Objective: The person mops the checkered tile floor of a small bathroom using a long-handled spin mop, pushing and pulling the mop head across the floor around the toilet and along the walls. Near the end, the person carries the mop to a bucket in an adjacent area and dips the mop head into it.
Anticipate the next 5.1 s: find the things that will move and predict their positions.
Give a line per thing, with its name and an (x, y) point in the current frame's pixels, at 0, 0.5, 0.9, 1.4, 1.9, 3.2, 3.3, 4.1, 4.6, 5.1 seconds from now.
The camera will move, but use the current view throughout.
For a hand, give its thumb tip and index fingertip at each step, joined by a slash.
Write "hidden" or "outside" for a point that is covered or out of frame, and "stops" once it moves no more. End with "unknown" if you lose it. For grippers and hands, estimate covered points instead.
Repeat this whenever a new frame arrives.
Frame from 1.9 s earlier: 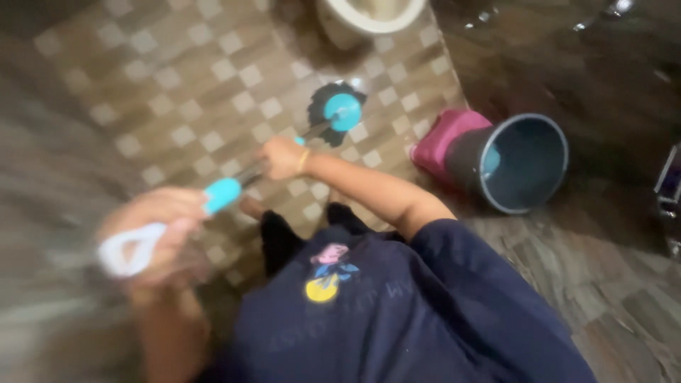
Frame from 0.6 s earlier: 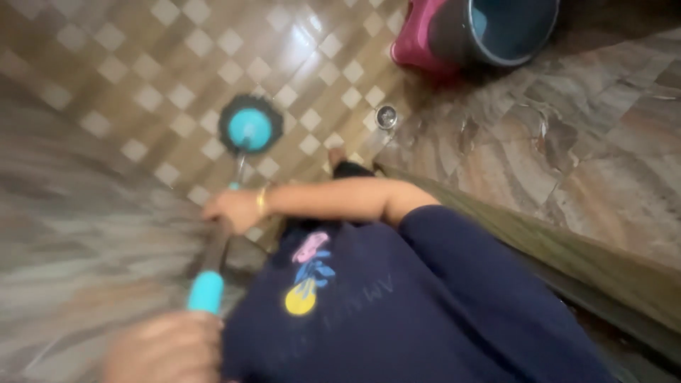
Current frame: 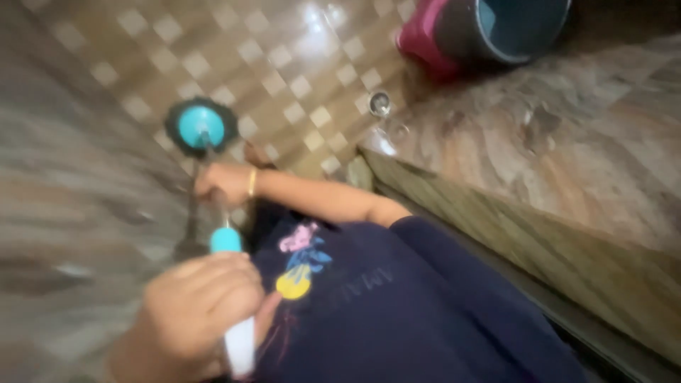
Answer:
turquoise long-handled spin mop: (218, 202) (333, 189) (337, 200) (266, 324) (273, 315) (288, 212) (256, 237) (251, 326) (301, 274) (319, 227)
left hand: (275, 293)/(257, 296) (345, 305)/(339, 303) (327, 297)/(323, 298) outside outside (289, 311)/(286, 317) (267, 349)/(264, 361) outside outside (302, 323)/(299, 321)
right hand: (207, 207)/(209, 199) (321, 177)/(317, 171) (330, 180)/(330, 172) (262, 300)/(249, 288) (257, 300)/(257, 294) (269, 191)/(274, 180) (240, 208)/(245, 199) (251, 293)/(247, 284) (294, 235)/(292, 231) (318, 193)/(315, 187)

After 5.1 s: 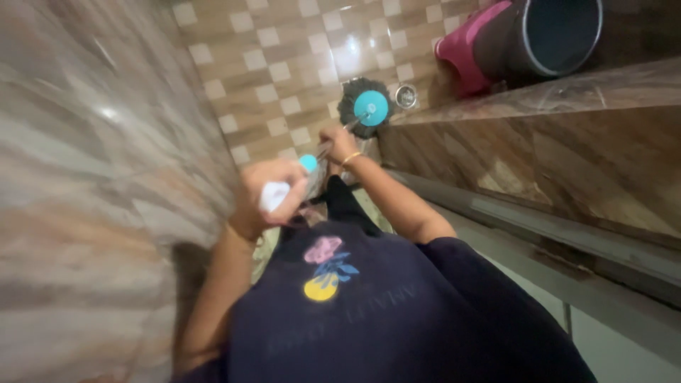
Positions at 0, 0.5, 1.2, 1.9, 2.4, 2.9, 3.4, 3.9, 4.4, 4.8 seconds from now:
turquoise long-handled spin mop: (326, 149) (253, 186) (314, 124) (380, 16) outside outside outside outside outside outside
left hand: (302, 180)/(299, 178) (245, 241)/(234, 246) (356, 167)/(342, 165) (356, 14)/(353, 5) outside outside outside outside outside outside
right hand: (324, 144)/(322, 138) (251, 191)/(241, 179) (296, 142)/(291, 130) (368, 44)/(373, 34) outside outside outside outside outside outside

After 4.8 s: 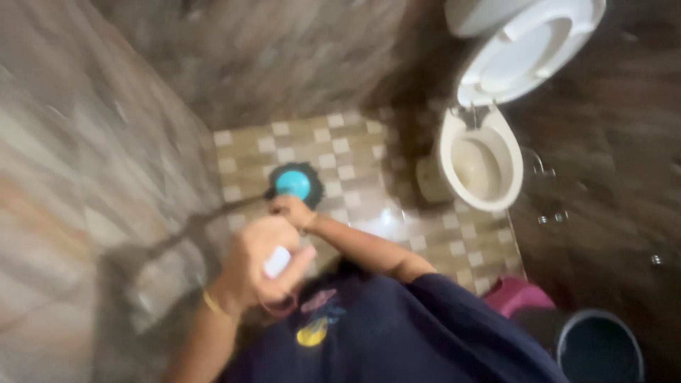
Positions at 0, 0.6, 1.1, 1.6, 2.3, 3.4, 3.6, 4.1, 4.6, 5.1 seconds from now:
turquoise long-handled spin mop: (285, 213) (320, 181) (388, 149) (344, 166) (252, 273) (449, 313) (434, 333) outside outside outside
left hand: (308, 253)/(290, 253) (337, 219)/(334, 210) (381, 183)/(384, 174) (331, 201)/(328, 196) (249, 356)/(232, 354) (444, 364)/(443, 357) outside outside outside outside
right hand: (274, 207)/(272, 204) (312, 194)/(307, 191) (374, 158)/(379, 153) (332, 175)/(336, 170) (259, 265)/(254, 260) (428, 297)/(430, 291) (414, 310)/(416, 305) outside outside outside

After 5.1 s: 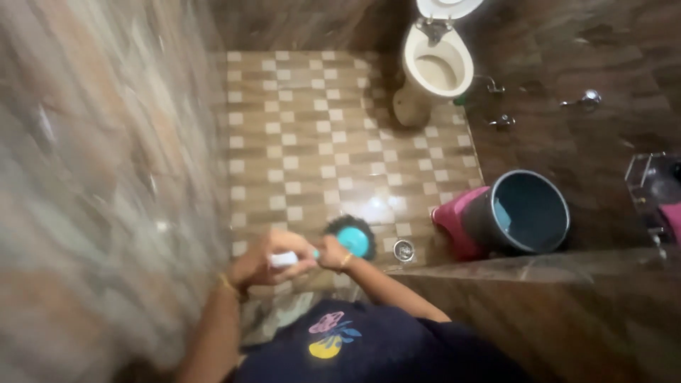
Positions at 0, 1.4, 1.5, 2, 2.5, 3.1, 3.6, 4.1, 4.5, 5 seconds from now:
turquoise long-handled spin mop: (320, 252) (255, 327) (269, 322) (334, 290) (294, 301) (208, 343) (252, 311) (320, 282) (322, 274) (305, 264)
left hand: (310, 264)/(308, 258) outside outside (311, 334)/(304, 329) (256, 359)/(247, 340) outside outside (288, 346)/(288, 338) (297, 325)/(294, 320) (279, 332)/(272, 326)
right hand: (310, 259)/(303, 247) (254, 319)/(254, 317) (270, 320)/(266, 310) (335, 285)/(334, 276) (297, 293)/(295, 277) (251, 301)/(246, 290) (272, 289)/(270, 286) (323, 272)/(324, 269) (331, 259)/(336, 249) (311, 249)/(316, 244)

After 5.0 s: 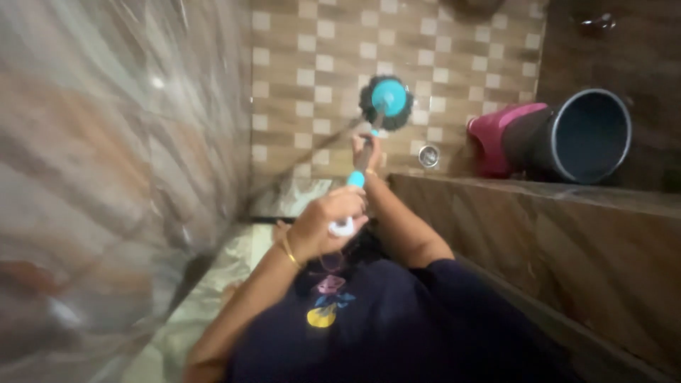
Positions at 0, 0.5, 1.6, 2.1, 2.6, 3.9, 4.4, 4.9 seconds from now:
turquoise long-handled spin mop: (365, 155) (317, 141) (309, 212) (372, 163) (387, 185) (304, 334) outside outside
left hand: (363, 221)/(358, 215) (332, 213)/(326, 214) (334, 298)/(319, 296) (368, 228)/(361, 226) (389, 239)/(380, 235) outside outside outside
right hand: (355, 139)/(361, 135) (302, 142)/(307, 118) (297, 201)/(298, 198) (362, 162)/(365, 159) (373, 186)/(375, 177) (289, 291)/(293, 286) (300, 344)/(304, 336) outside

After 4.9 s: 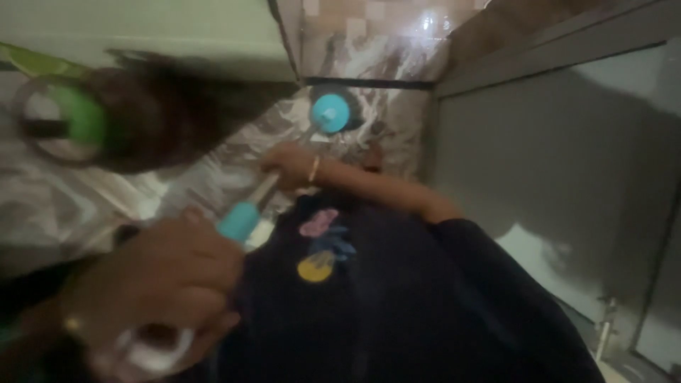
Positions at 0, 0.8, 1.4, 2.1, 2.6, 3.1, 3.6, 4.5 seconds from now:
turquoise long-handled spin mop: (268, 186) (184, 144) (166, 95) (170, 78) (201, 112) (244, 142) (252, 132) (297, 178)
left hand: (232, 331)/(203, 322) (113, 138)/(94, 124) outside outside (182, 57)/(167, 66) (262, 134)/(250, 131) (263, 126)/(255, 123) (292, 295)/(278, 262)
right hand: (279, 182)/(266, 171) (201, 148)/(204, 138) (264, 152)/(261, 138) (270, 132)/(271, 124) (242, 148)/(231, 127) (222, 123)/(217, 93) (260, 96)/(256, 87) (309, 179)/(293, 152)

